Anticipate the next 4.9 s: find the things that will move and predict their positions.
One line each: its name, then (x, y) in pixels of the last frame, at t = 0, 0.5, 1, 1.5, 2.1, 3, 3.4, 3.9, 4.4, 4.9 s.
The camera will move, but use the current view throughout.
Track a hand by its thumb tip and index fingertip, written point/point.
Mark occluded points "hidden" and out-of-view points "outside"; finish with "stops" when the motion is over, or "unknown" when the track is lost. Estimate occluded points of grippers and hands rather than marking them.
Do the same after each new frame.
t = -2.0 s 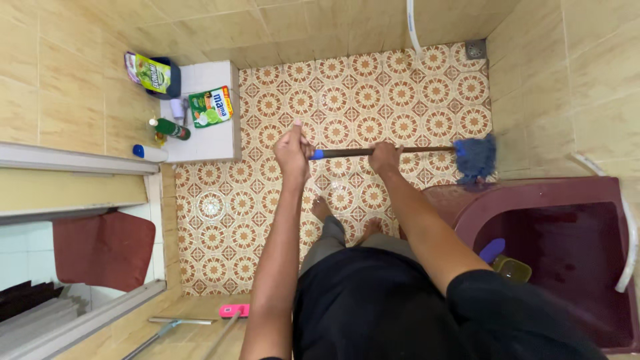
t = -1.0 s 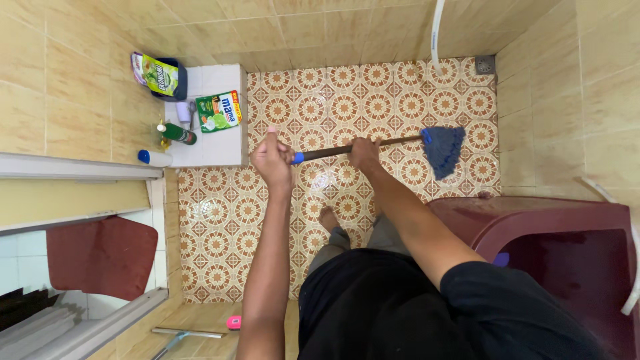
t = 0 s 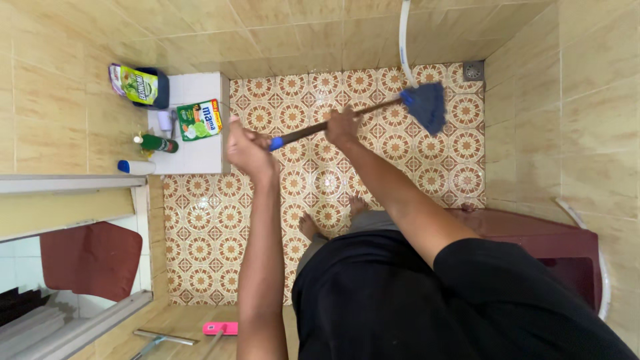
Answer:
blue string mop with brown handle: (370, 109) (391, 98) (461, 114) (340, 198) (246, 292) (259, 213) (280, 281) (260, 355) (229, 283) (219, 264)
left hand: (234, 121)/(250, 140) (262, 111)/(279, 122) (375, 144)/(385, 158) (258, 283)/(278, 290) outside (251, 286)/(268, 288) outside outside (260, 346)/(278, 350) (266, 335)/(277, 327)
right hand: (330, 133)/(335, 124) (346, 124)/(349, 115) (417, 136)/(422, 138) (326, 214)/(326, 204) (265, 303)/(260, 293) (276, 228)/(275, 219) (296, 303)/(295, 288) (280, 347)/(278, 333) (252, 278)/(248, 262) (260, 260)/(249, 257)

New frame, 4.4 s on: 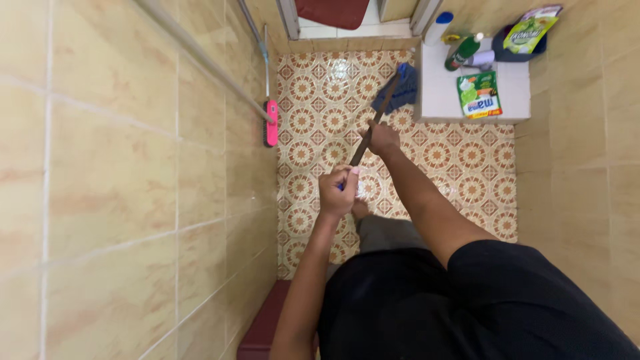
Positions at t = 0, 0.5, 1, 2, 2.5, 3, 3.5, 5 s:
blue string mop with brown handle: (379, 115) (388, 99) (331, 162) (364, 84) (336, 159) (342, 153) (386, 108) (276, 115)
left hand: (354, 170)/(350, 190) (341, 167)/(349, 177) (241, 291)/(269, 276) (332, 139)/(346, 145) (224, 312)/(252, 275) (258, 250)/(281, 243) (360, 169)/(365, 174) (283, 201)/(300, 207)
right hand: (358, 132)/(368, 124) (371, 136)/(370, 123) (308, 189)/(306, 183) (353, 109)/(353, 102) (311, 190)/(314, 184) (323, 183)/(322, 177) (369, 126)/(372, 120) (295, 152)/(289, 140)

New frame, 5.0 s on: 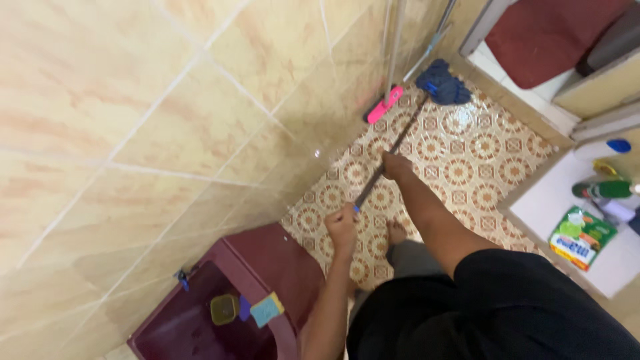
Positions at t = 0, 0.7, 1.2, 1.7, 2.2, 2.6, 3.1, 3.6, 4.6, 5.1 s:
blue string mop with brown handle: (401, 138) (416, 145) (471, 195) (483, 156) (469, 145) (415, 170) (485, 213) (568, 261) (474, 199) (547, 286)
left hand: (347, 202)/(354, 219) (313, 135)/(316, 156) (377, 184)/(372, 206) (388, 126)/(388, 146) (407, 62)/(401, 88) (353, 23)/(348, 54) (428, 107)/(424, 132) (512, 222)/(507, 232) (428, 74)/(418, 100) (486, 218)/(473, 231)
right hand: (380, 175)/(384, 163) (372, 161)/(380, 153) (421, 194)/(432, 193) (435, 163)/(443, 161) (422, 146)/(427, 145) (382, 146)/(387, 152) (443, 192)/(447, 194) (514, 245)/(528, 245) (424, 167)/(428, 175) (484, 254)/(491, 257)

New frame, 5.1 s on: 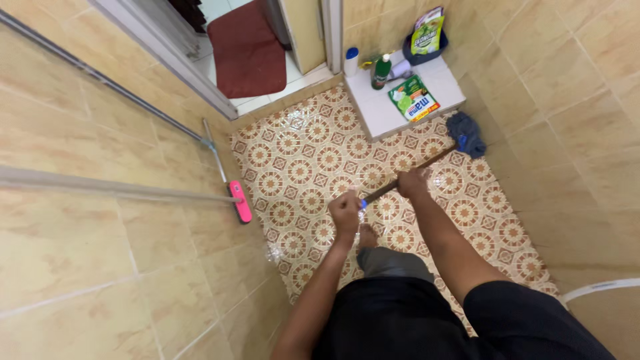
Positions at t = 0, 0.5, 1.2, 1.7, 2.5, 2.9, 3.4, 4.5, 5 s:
blue string mop with brown handle: (428, 163) (378, 132) (399, 151) (415, 173) (446, 162) (530, 226) (567, 199) (596, 187) (603, 169)
left hand: (352, 192)/(359, 207) (221, 123)/(239, 138) (300, 81)/(299, 99) (330, 111)/(334, 122) (404, 46)/(393, 58) (494, 152)/(484, 163) (543, 96)/(537, 114) (583, 99)/(568, 116) (592, 57)/(576, 78)
right hand: (390, 185)/(396, 179) (331, 145)/(337, 151) (356, 150)/(363, 148) (374, 168)/(379, 169) (403, 143)/(407, 144) (478, 203)/(486, 205) (508, 175)/(516, 182) (540, 170)/(539, 173) (536, 151)/(540, 153)

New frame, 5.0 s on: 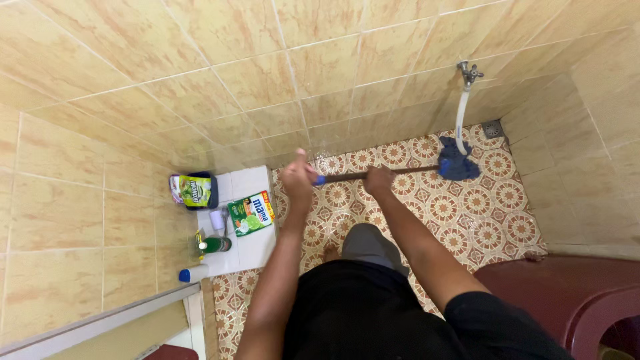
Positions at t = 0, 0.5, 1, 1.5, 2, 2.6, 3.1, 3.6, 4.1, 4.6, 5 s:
blue string mop with brown handle: (402, 171) (349, 180) (404, 158) (446, 167) (392, 176) (363, 212) (442, 235) (408, 226) (364, 200) (450, 211) (431, 197)
left hand: (300, 155)/(309, 174) (219, 170)/(233, 192) (320, 140)/(328, 164) (378, 171)/(381, 191) (287, 148)/(299, 164) (250, 171)/(260, 189) (370, 227)/(372, 240) (315, 200)/(321, 213) (234, 181)/(253, 195) (368, 181)/(372, 193) (346, 169)/(351, 181)
right hand: (364, 181)/(369, 176) (309, 189)/(313, 183) (367, 167)/(367, 167) (410, 186)/(409, 179) (351, 181)/(359, 179) (329, 208)/(329, 209) (403, 238)/(405, 234) (370, 226)/(376, 221) (326, 205)/(328, 200) (407, 210)/(411, 207) (391, 198)/(392, 191)

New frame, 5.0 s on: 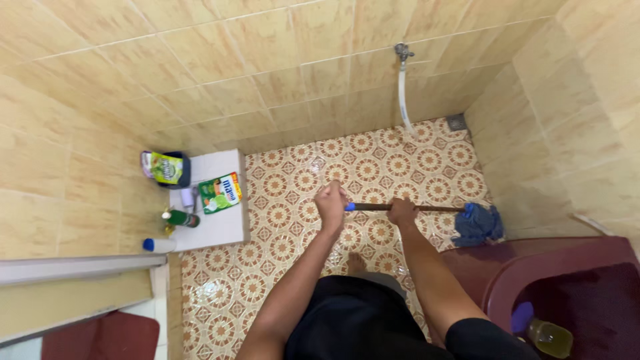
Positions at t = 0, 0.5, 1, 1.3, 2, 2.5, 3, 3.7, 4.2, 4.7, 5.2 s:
blue string mop with brown handle: (426, 208) (364, 182) (367, 189) (418, 191) (375, 172) (357, 166) (448, 152) (326, 149) (376, 124) (475, 92) (393, 153)
left hand: (339, 184)/(344, 195) (266, 181)/(278, 198) (266, 176)/(273, 189) (345, 187)/(348, 196) (282, 160)/(287, 176) (259, 153)/(266, 172) (375, 150)/(377, 166) (216, 154)/(238, 169) (272, 116)/(290, 130) (405, 97)/(411, 108) (272, 130)/(285, 134)
right hand: (387, 211)/(388, 204) (331, 196)/(328, 186) (330, 198)/(336, 196) (371, 211)/(386, 205) (336, 185)/(343, 185) (324, 180)/(326, 176) (407, 167)/(415, 164) (296, 173)/(301, 165) (341, 146)/(342, 142) (437, 115)/(441, 113) (349, 172)/(357, 166)

